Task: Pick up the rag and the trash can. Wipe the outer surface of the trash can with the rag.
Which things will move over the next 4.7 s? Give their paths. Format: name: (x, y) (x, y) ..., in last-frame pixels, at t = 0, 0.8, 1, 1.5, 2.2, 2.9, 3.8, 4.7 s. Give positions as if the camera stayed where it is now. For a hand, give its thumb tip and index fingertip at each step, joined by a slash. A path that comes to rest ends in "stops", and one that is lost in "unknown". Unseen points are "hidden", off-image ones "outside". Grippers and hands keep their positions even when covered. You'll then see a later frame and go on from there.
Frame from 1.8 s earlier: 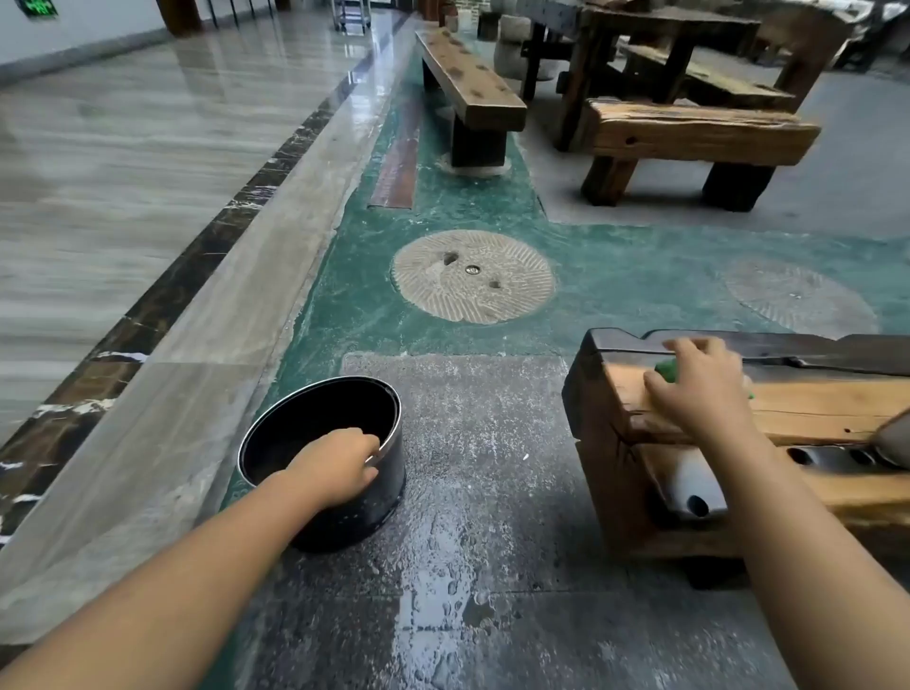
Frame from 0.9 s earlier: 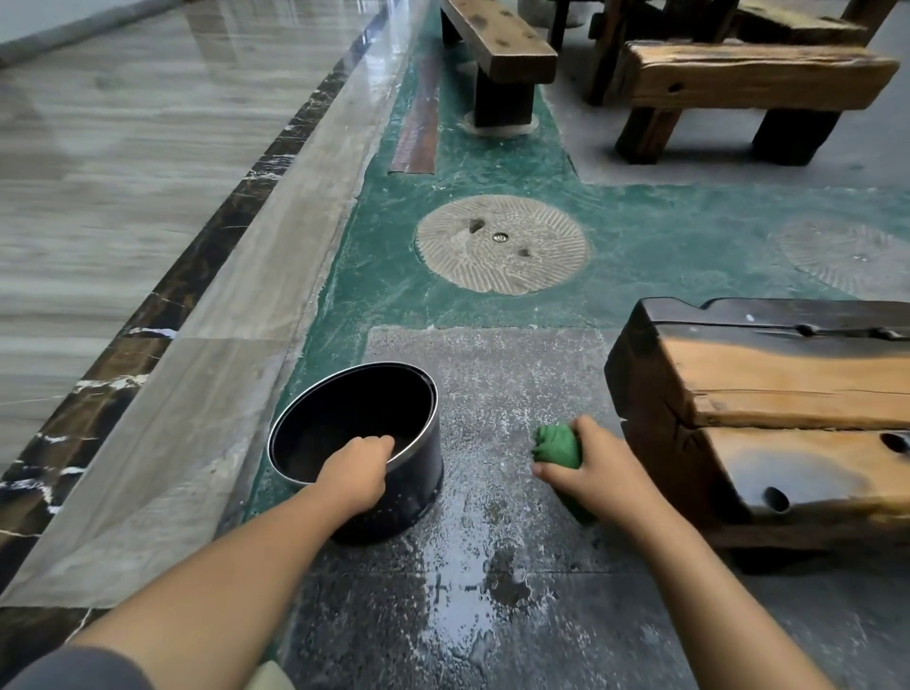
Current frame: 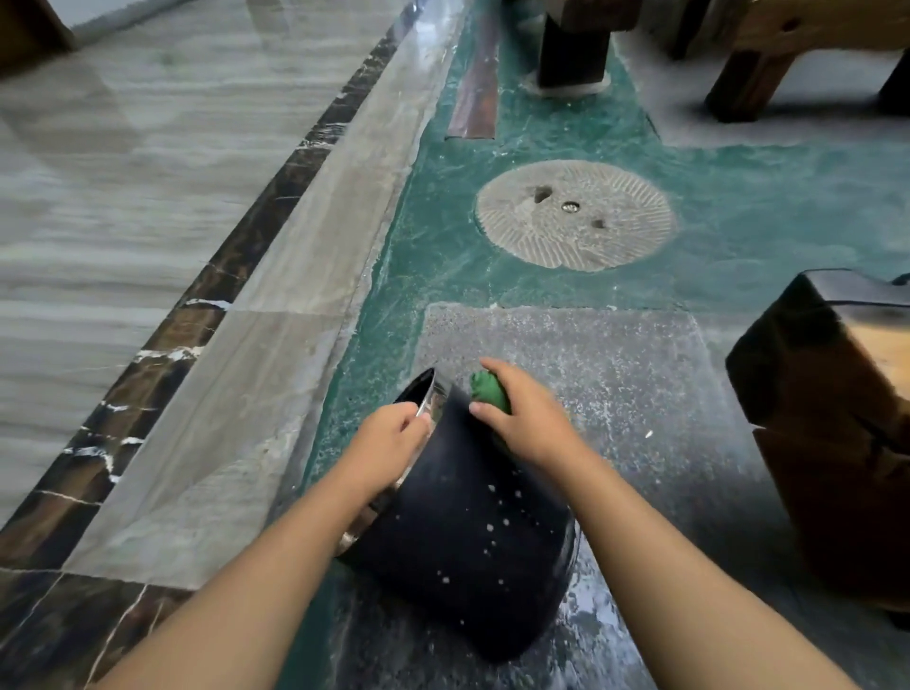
black trash can with silver rim: (462, 519) (443, 507) (454, 513) (455, 515) (447, 507) (455, 499) (454, 490) (463, 572)
green rag: (489, 393) (410, 463) (383, 555) (478, 429) (496, 452) (511, 513) (501, 579) (565, 550)
left hand: (426, 417)/(409, 438) (387, 414)/(384, 438) (384, 416)/(380, 439) (420, 406)/(408, 441) (409, 394)/(398, 427) (417, 387)/(403, 421) (417, 383)/(403, 415) (392, 492)/(357, 521)
right hand: (471, 405)/(483, 362) (394, 475)/(407, 437) (350, 610)/(365, 535) (464, 415)/(469, 413) (488, 460)/(488, 431) (495, 520)/(517, 480) (471, 603)/(502, 550) (537, 509)/(527, 521)

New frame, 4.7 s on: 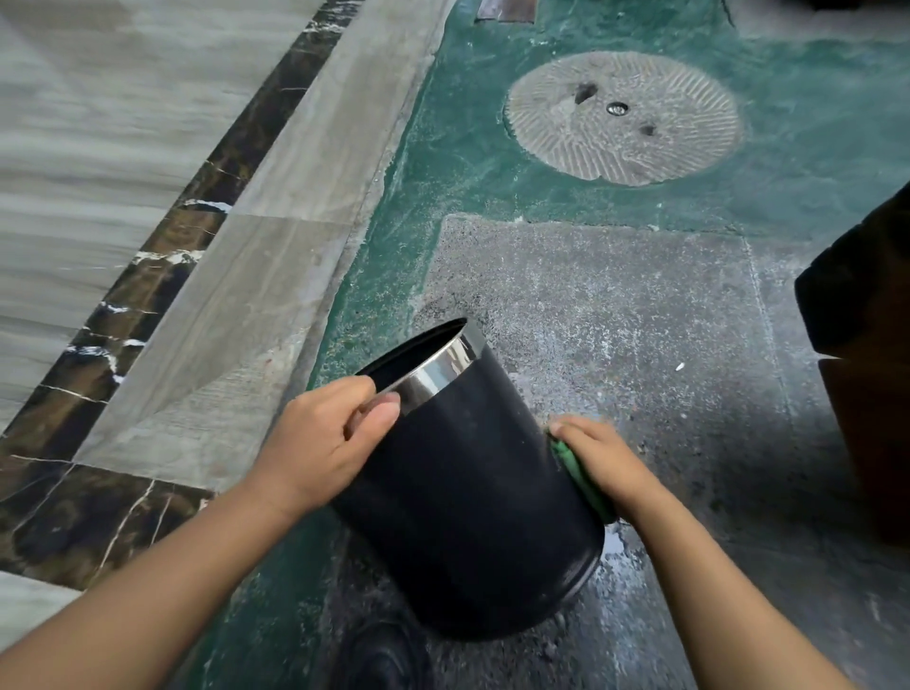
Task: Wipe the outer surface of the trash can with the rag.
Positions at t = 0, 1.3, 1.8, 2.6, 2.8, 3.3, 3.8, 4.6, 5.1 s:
black trash can with silver rim: (469, 487) (473, 436) (460, 440) (401, 472) (374, 473) (388, 445) (461, 409) (454, 428) (442, 454)
green rag: (580, 475) (467, 410) (471, 391) (514, 488) (487, 498) (498, 387) (569, 430) (561, 418) (568, 452)
left hand: (392, 396)/(353, 426) (478, 265)/(416, 307) (483, 267)/(431, 311) (345, 312)/(297, 367) (375, 332)/(317, 365) (397, 298)/(351, 354) (423, 264)/(410, 321) (375, 318)/(346, 368) (420, 397)/(352, 420)
right hand: (553, 432)/(541, 443) (436, 447)/(446, 389) (461, 410)/(463, 368) (510, 476)/(499, 457) (486, 485)/(480, 465) (507, 372)/(500, 354) (573, 420)/(573, 405) (565, 402)/(555, 393) (553, 414)/(542, 429)

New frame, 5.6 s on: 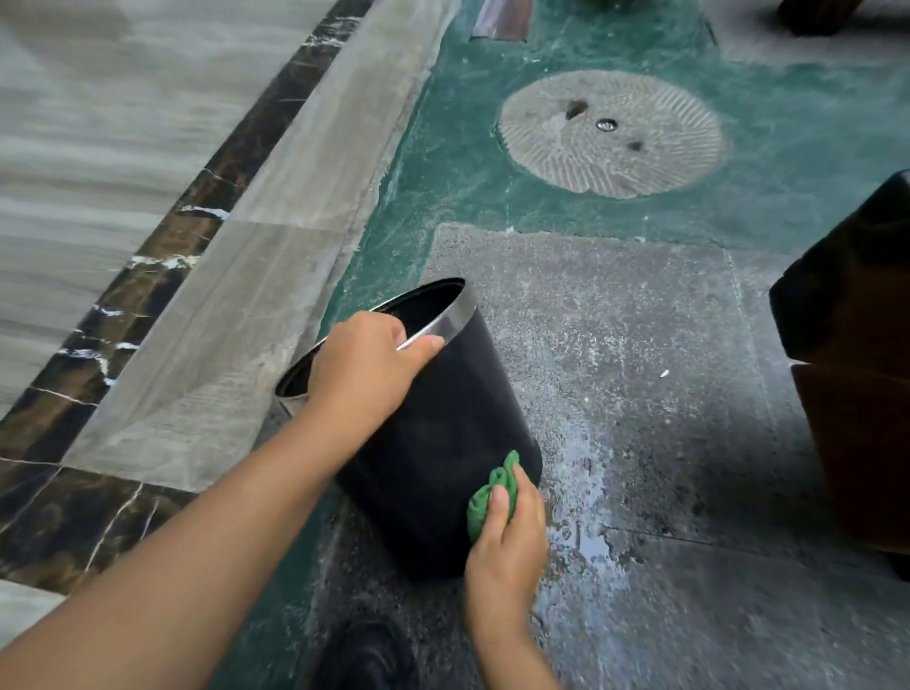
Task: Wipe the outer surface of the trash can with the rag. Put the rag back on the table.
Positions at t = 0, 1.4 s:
black trash can with silver rim: (419, 430) (433, 389)
green rag: (492, 498) outside
left hand: (439, 335)/(380, 363) (498, 378)/(490, 368)
right hand: (503, 487)/(510, 461) outside

